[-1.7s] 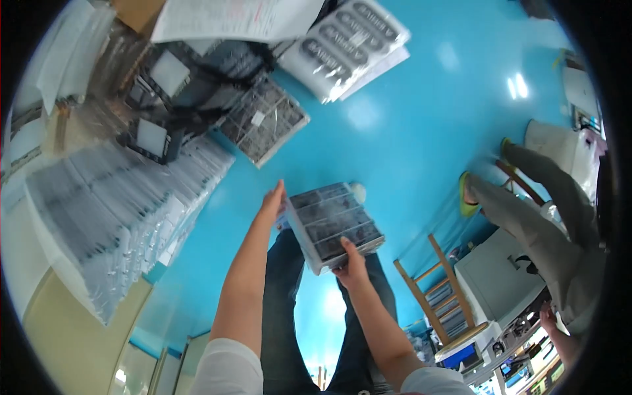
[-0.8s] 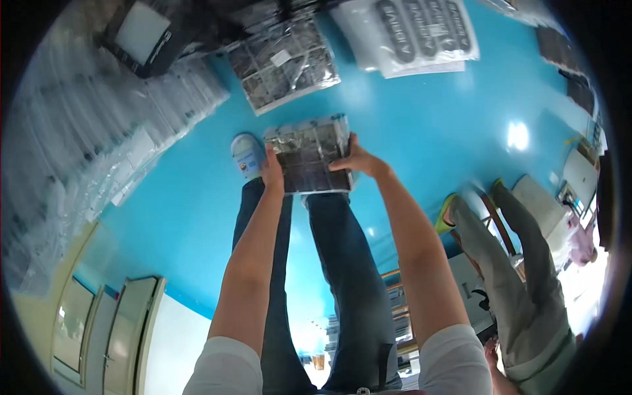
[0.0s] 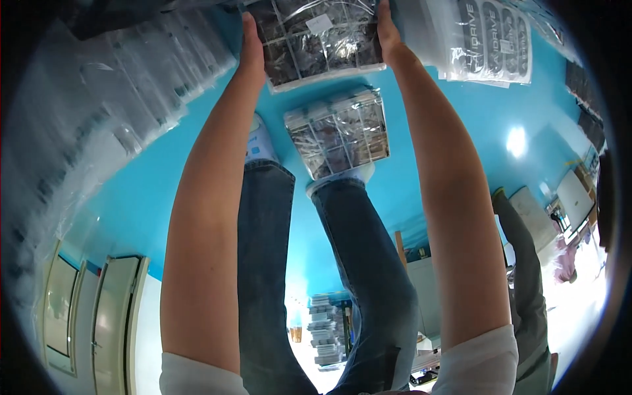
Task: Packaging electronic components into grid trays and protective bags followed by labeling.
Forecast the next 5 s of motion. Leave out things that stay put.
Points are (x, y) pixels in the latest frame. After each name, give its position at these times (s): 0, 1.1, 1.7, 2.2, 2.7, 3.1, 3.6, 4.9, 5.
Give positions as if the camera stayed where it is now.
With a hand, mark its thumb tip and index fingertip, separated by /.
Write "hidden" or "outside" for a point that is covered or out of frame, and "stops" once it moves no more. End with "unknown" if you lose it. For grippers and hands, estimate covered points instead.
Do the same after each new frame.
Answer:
plastic-wrapped grid tray bundle with white label: (318, 36) (330, 181) (335, 172) (326, 155) (342, 158) (312, 85) (350, 41) stops
left hand: (248, 17)/(242, 31) (252, 185)/(265, 170) (260, 177)/(278, 161) (238, 155)/(260, 151) (263, 127)/(288, 120) (238, 61)/(270, 56) (285, 213)/(273, 213) (239, 334)/(241, 323) (244, 341)/(246, 332)
right hand: (375, 6)/(360, 15) (392, 143)/(377, 138) (396, 135)/(382, 130) (382, 98)/(368, 110) (375, 98)/(358, 106) (378, 25)/(350, 42) (348, 185)/(345, 186) (210, 344)/(206, 336) (210, 346)/(209, 337)

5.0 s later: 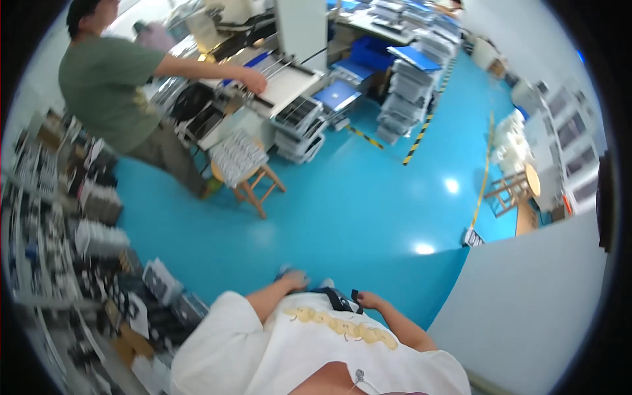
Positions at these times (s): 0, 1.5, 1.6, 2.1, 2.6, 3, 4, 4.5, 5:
left hand: (309, 283)/(304, 282) (553, 99)/(557, 114) (547, 89)/(553, 102) (530, 68)/(538, 76) (502, 82)/(500, 84) (490, 71)/(487, 70) (485, 54)/(484, 53) (482, 48)/(481, 48) (479, 43)/(478, 42)
right hand: (353, 302)/(356, 300) (486, 163)/(485, 167) (488, 161)/(488, 164) (490, 159)/(490, 162) (502, 117)/(503, 120) (497, 91)/(498, 93) (492, 67)/(492, 69) (490, 56)/(490, 58) (483, 49)/(483, 50)

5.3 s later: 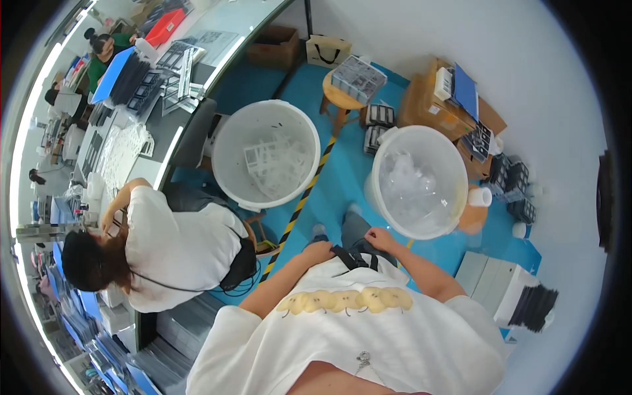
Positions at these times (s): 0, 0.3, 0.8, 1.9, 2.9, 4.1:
plastic-wrapped grid tray bundle: (357, 79) (357, 79) (357, 79) (359, 78) (325, 170) outside
left hand: (335, 254)/(328, 249) (331, 217)/(327, 219) (334, 184)/(330, 189) (348, 76)/(338, 79) (339, 188)/(301, 183) outside
right hand: (364, 237)/(366, 236) (362, 198)/(363, 198) (366, 174)/(369, 178) (378, 89)/(373, 93) (335, 158)/(301, 161) outside

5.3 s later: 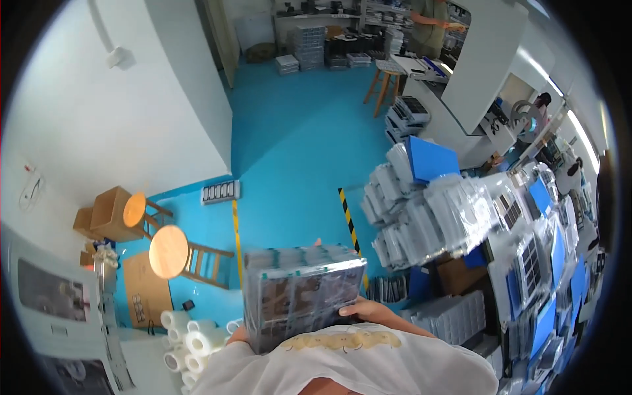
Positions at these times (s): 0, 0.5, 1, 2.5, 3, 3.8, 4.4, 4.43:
plastic-wrapped grid tray bundle with white label: (337, 62) (337, 62) (337, 62) (337, 62) (337, 62) (344, 74) (345, 70) (345, 68)
plastic-wrapped grid tray bundle: (301, 296) (288, 106) (302, 42) (340, 65) stops
left hand: (319, 259)/(321, 262) (302, 103)/(307, 119) (296, 49)/(303, 61) (334, 71)/(332, 76) (328, 67)/(328, 71) (330, 72)/(332, 77) (329, 69)/(333, 72) (329, 67)/(333, 71)
right hand: (341, 314)/(326, 294) (313, 136)/(304, 140) (318, 61)/(314, 71) (345, 69)/(346, 75) (353, 67)/(352, 71) (355, 71)/(352, 77) (352, 70)/(349, 73) (352, 69)/(349, 71)

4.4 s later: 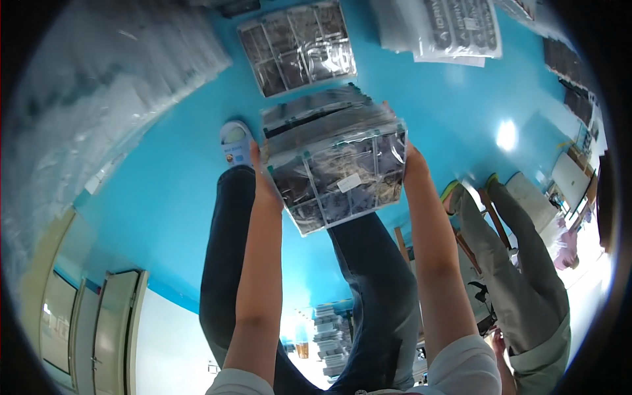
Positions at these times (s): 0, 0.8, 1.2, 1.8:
plastic-wrapped grid tray bundle with white label: (340, 175) (308, 47) (308, 47) hidden
left hand: (246, 141)/(275, 133) (273, 180)/(273, 180) (241, 301)/(239, 282) (265, 334)/(264, 323)
right hand: (382, 105)/(363, 107) (369, 192)/(367, 190) (289, 338)/(283, 329) (233, 346)/(226, 338)

